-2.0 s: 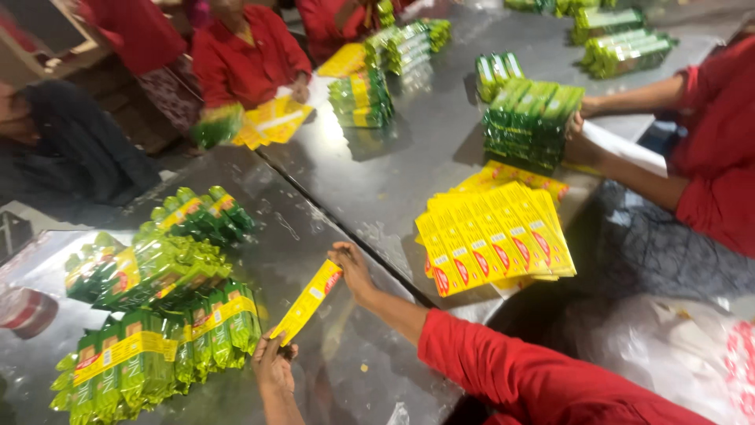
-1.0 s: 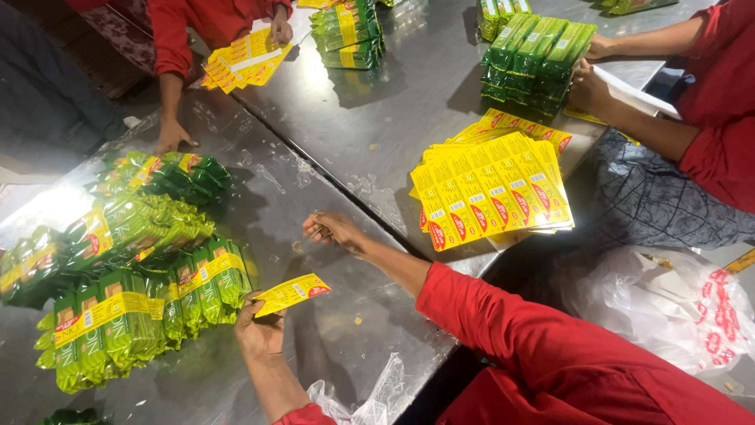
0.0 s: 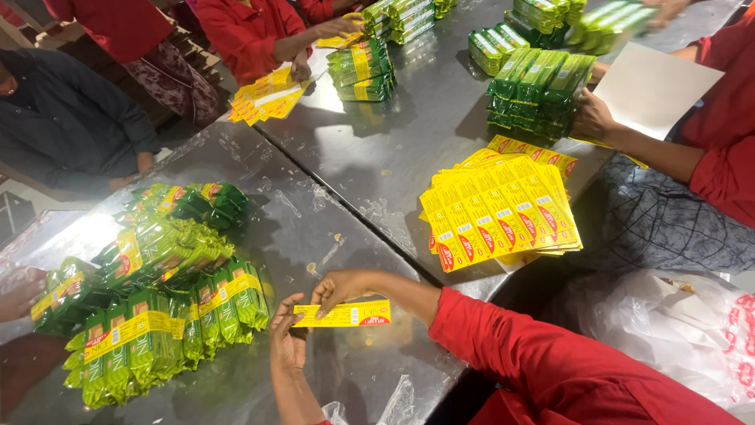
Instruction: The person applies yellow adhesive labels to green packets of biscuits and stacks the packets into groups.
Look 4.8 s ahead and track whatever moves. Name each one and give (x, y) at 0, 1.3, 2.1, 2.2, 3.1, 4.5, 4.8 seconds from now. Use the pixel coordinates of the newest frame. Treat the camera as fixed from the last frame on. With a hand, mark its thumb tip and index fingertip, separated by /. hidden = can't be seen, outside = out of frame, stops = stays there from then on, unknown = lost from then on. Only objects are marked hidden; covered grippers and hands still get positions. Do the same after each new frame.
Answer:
yellow label strip: (342, 314) (272, 316) (314, 336) (323, 333) (324, 323) stops
left hand: (301, 314)/(300, 295) (248, 323)/(239, 316) (281, 319)/(269, 313) (293, 313)/(282, 309) (283, 308)/(282, 304) (280, 310)/(287, 303) (284, 306)/(291, 299)
right hand: (319, 318)/(316, 316) (424, 393)/(390, 355) (442, 400)/(423, 376) (445, 397)/(425, 374) (440, 393)/(425, 368) unknown

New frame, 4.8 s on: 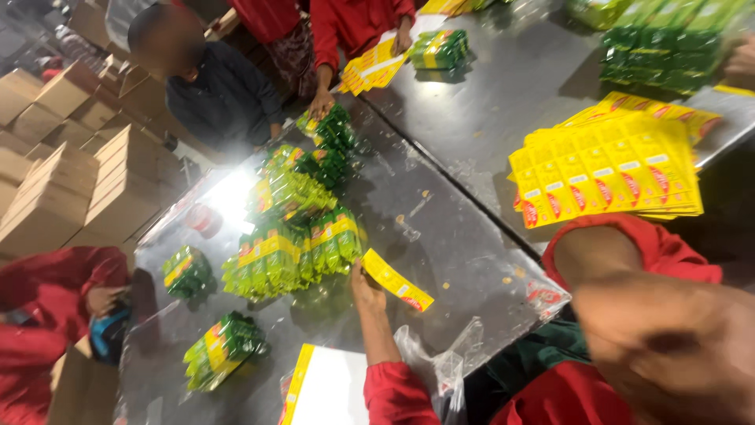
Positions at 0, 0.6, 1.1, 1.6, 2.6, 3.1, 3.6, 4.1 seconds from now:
yellow label strip: (396, 281) (399, 280) (400, 285) (405, 284) (401, 256) (399, 259) (398, 264) (400, 256)
green biscuit bundle with yellow band: (332, 240) (332, 240) (332, 240) (332, 240) (304, 245) (296, 257) stops
left hand: (356, 261)/(363, 255) (364, 262)/(362, 256) (369, 261)/(365, 261) (370, 259)/(370, 258) (315, 274)/(298, 267) (353, 251)/(353, 250) (395, 266)/(394, 267) (399, 266)/(397, 275)
right hand: (714, 395)/(677, 392) (407, 222)/(403, 231) (393, 238)/(395, 252) (389, 258)/(391, 259) (400, 232)/(401, 236) (397, 234)/(397, 238) (395, 239)/(397, 239) (397, 230)/(400, 231)

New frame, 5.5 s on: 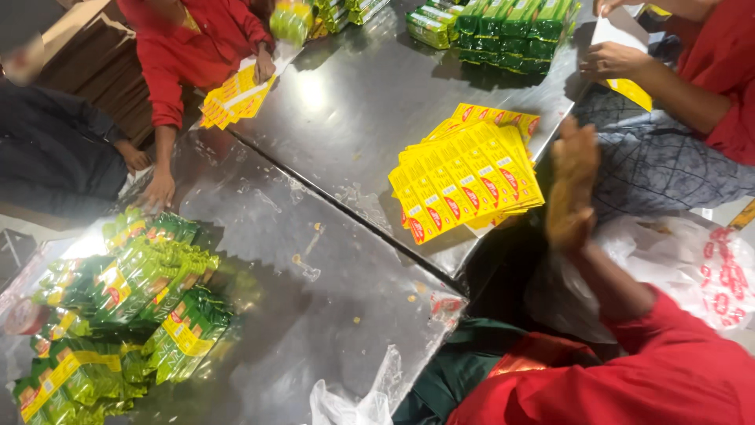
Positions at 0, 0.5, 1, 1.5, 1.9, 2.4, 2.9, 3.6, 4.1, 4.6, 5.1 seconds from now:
yellow label strip: hidden outside outside outside (343, 418) (286, 314) (302, 316) (305, 306) (313, 313) (305, 316) (292, 310)
left hand: (283, 345)/(272, 330) outside/(258, 410) outside/(300, 415) outside/(300, 419) outside/(326, 393) (292, 331)/(288, 314) (306, 325)/(305, 327) (276, 329)/(280, 332) (291, 316)/(290, 315) (288, 319)/(286, 319) (278, 315)/(276, 321)
right hand: (581, 220)/(582, 137) (536, 333)/(494, 273) (497, 298)/(462, 280) (431, 289)/(401, 278) (432, 285)/(402, 261) (294, 275)/(282, 293) (290, 293)/(291, 294) (293, 285)/(294, 282) (295, 300)/(286, 292) (290, 300)/(282, 292) (295, 281)/(286, 279)

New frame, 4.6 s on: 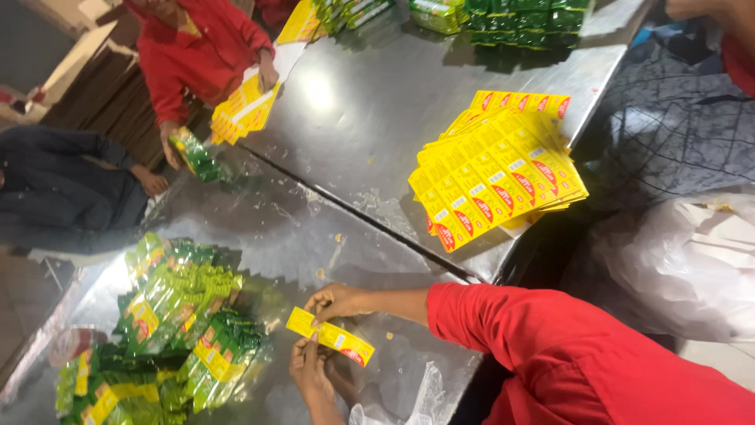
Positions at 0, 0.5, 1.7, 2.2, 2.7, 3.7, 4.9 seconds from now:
yellow label strip: (330, 336) (317, 332) (320, 355) (321, 352) (319, 354) (308, 355) (315, 394)
stack of green biscuit packets: hidden hidden hidden hidden hidden (271, 314) (377, 400)
left hand: (314, 340)/(312, 340) (304, 337)/(302, 343) (305, 349)/(300, 356) (305, 346)/(299, 352) (302, 348)/(297, 354) (296, 358)/(291, 352) (300, 391)/(301, 367)
right hand: (314, 324)/(305, 315) (317, 303)/(308, 301) unknown

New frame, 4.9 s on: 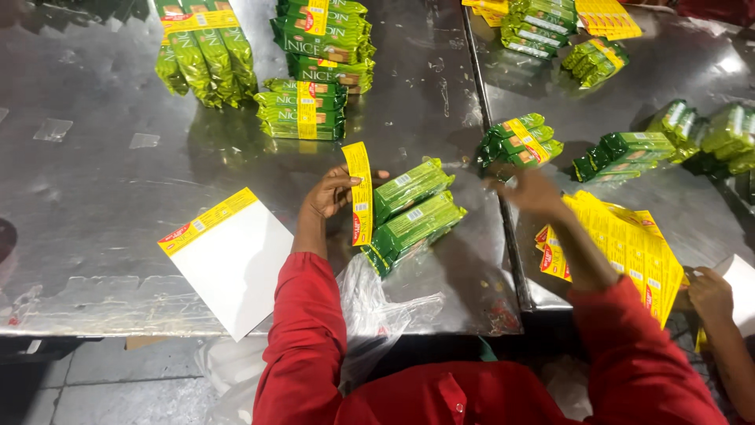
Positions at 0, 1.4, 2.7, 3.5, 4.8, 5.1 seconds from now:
yellow label strip: (360, 194) (310, 156) (281, 139) (267, 136) (398, 264) (481, 286)
stack of green biscuit packets: (731, 135) (731, 135) (731, 135) (731, 135) (434, 136) (454, 143)
left hand: (357, 179)/(372, 168) (294, 145)/(300, 132) (271, 145)/(281, 133) (258, 145)/(270, 135) (395, 250)/(386, 232) (443, 289)/(427, 270)
right hand: (489, 188)/(491, 173) (484, 241)/(485, 196) (401, 130)/(394, 119) (349, 96)/(348, 45) (431, 166)/(417, 143) (510, 264)/(508, 257)

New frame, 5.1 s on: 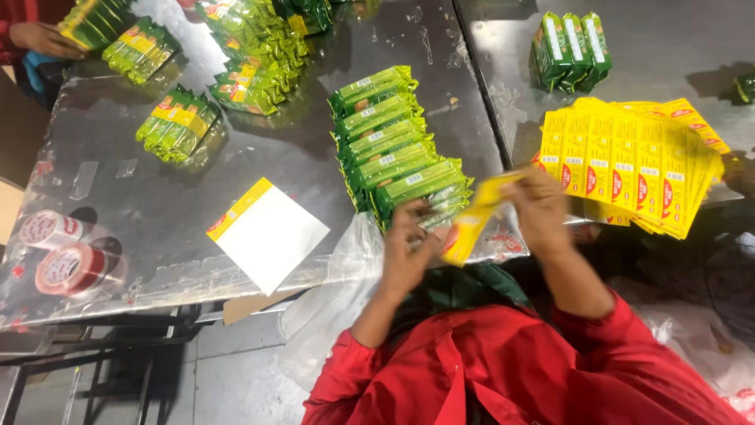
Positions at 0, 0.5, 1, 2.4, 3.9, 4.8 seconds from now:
yellow label strip: (474, 217) (501, 258) (485, 252) (418, 213) hidden hidden
white backing sheet with yellow label: (268, 235) (268, 235) (268, 235) (268, 235) (282, 238) (391, 270)
stack of green biscuit packets: (422, 195) (445, 204) (442, 206) (423, 192) (243, 94) (243, 94)
left hand: (437, 228)/(419, 214) (440, 253)/(441, 220) (444, 259)/(455, 222) (428, 233)/(390, 197) (311, 256)/(304, 232) (391, 262)/(386, 249)
right hand: (500, 190)/(498, 183) (481, 222)/(490, 235) (464, 220)/(470, 229) (444, 244)/(452, 202) (405, 261)/(390, 232) (416, 252)/(412, 230)

